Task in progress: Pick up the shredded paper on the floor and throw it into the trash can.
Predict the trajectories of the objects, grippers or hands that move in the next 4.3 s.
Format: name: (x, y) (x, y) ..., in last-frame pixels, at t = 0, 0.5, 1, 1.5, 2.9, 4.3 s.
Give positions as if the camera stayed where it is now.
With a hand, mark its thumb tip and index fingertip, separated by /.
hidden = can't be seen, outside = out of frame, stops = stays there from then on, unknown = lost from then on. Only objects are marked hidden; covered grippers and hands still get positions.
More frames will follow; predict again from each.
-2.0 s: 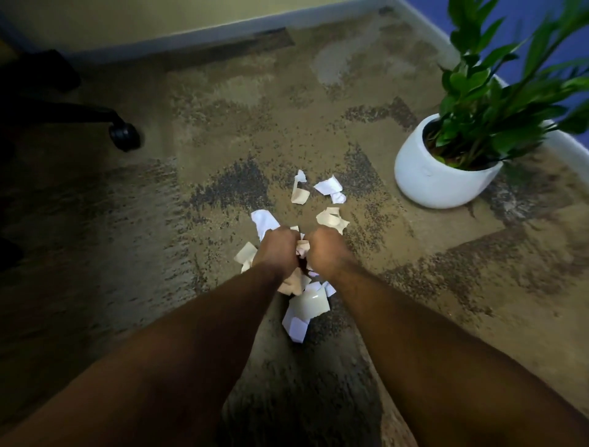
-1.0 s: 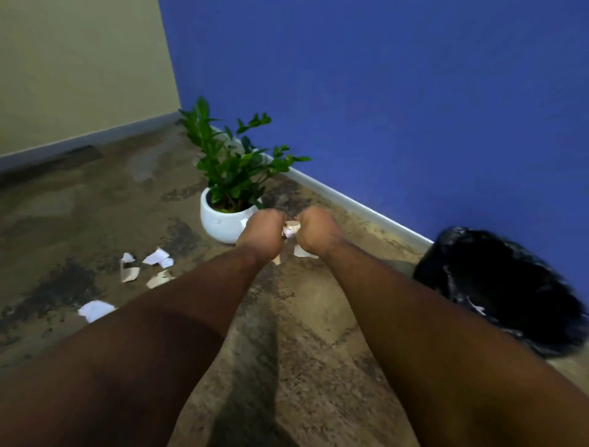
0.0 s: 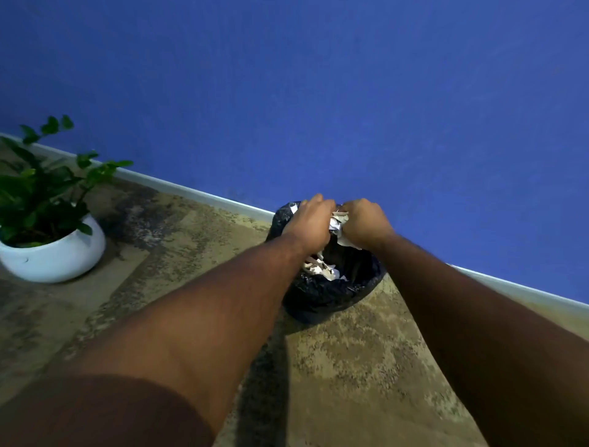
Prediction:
bunch of torn paper scraps: (338, 223) (327, 266) hidden hidden hidden hidden
bunch of beige and white paper scraps: outside outside outside outside outside (51, 324)
left hand: (320, 227)/(331, 212) (334, 255)/(333, 201) (205, 243)/(195, 199) (8, 377)/outside outside (50, 330)/(50, 333)
right hand: (349, 230)/(339, 221) (333, 245)/(335, 215) (222, 217)/(225, 201) outside outside (70, 322)/(74, 319)

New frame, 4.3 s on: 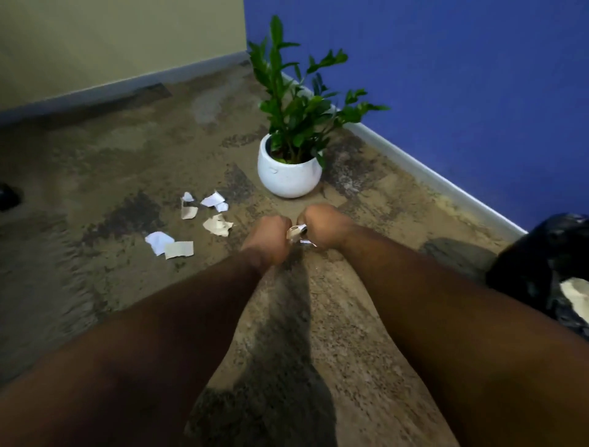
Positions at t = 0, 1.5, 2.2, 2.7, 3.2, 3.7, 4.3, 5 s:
bunch of beige and white paper scraps: (297, 234) outside hidden hidden hidden hidden hidden hidden
small white and tan paper scraps: (188, 206) (188, 206) (188, 206) (188, 206) (190, 208) (192, 210) (200, 215) (258, 205)
crumpled white and cream paper scraps: (217, 213) (217, 213) (217, 213) (217, 213) (217, 213) (212, 214) (220, 228) (290, 212)
left hand: (290, 237)/(288, 238) outside (385, 202)/(393, 177) (255, 208)/(265, 185) (195, 222)/(195, 190) (194, 217)/(200, 193) (193, 214)/(198, 215) (261, 205)/(263, 203)
right hand: (305, 238)/(306, 237) outside (429, 200)/(427, 180) (281, 206)/(284, 190) (222, 233)/(222, 201) (215, 237)/(203, 197) (222, 226)/(219, 226) (290, 210)/(292, 218)

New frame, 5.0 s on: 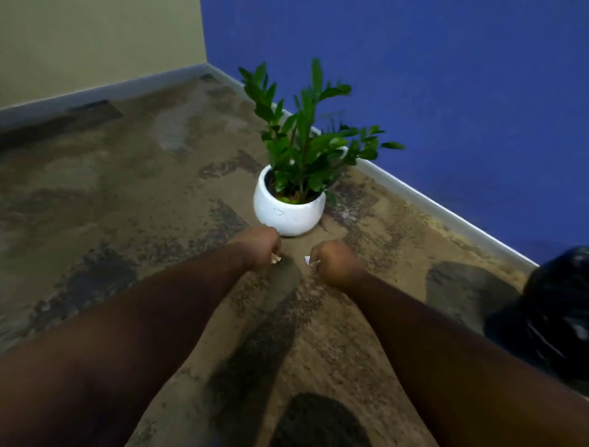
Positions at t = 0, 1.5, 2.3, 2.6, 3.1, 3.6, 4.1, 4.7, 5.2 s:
small white and tan paper scraps: (275, 258) outside hidden hidden hidden hidden hidden hidden hidden
crumpled white and cream paper scraps: (311, 262) outside hidden hidden hidden hidden hidden hidden hidden
flat beige and white paper scraps: (161, 316) (161, 316) (161, 316) (161, 316) (161, 316) (161, 316) (172, 313) (177, 313) (232, 283)
left hand: (278, 258)/(278, 254) outside (542, 247)/(531, 257) (406, 232)/(399, 237) (235, 249)/(237, 243) (172, 309)/(164, 286) (176, 322)/(166, 287) (176, 310)/(177, 295) (230, 286)/(233, 267)
right hand: (313, 262)/(316, 270) outside (571, 253)/(562, 258) (439, 235)/(437, 239) (275, 270)/(275, 277) (220, 290)/(214, 292) (213, 287)/(209, 287) (214, 293)/(210, 296) (266, 292)/(261, 293)

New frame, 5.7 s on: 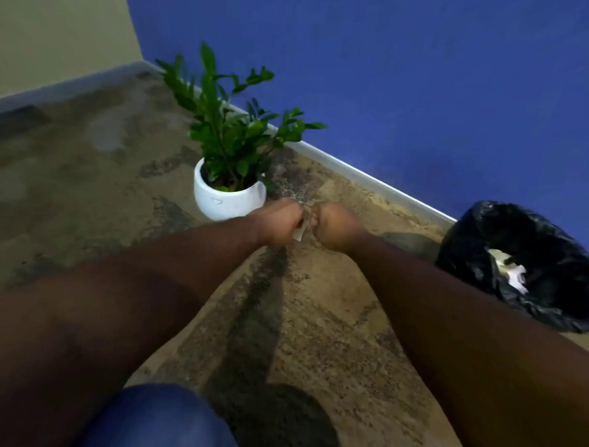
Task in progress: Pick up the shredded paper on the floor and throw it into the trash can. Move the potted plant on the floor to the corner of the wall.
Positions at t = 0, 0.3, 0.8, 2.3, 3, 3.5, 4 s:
flat beige and white paper scraps: (300, 229) (380, 220) (504, 219) hidden hidden hidden hidden
left hand: (295, 232)/(297, 225) (363, 221)/(367, 212) (465, 216)/(477, 214) (414, 211)/(405, 198) (235, 190)/(235, 195) (209, 186)/(205, 183) (207, 183)/(200, 180)
right hand: (306, 225)/(315, 230) (387, 214)/(385, 213) (508, 223)/(502, 220) (444, 203)/(447, 208) (290, 190)/(288, 201) (266, 191)/(273, 193) (247, 179)/(256, 184)

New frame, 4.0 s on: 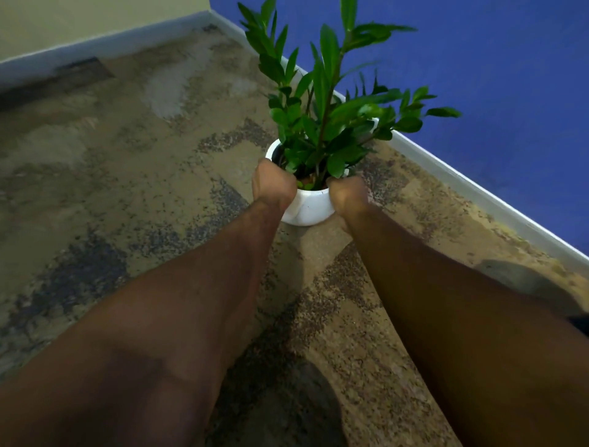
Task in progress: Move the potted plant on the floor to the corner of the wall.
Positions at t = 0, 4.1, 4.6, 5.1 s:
green plant in white pot: (308, 182) hidden hidden outside

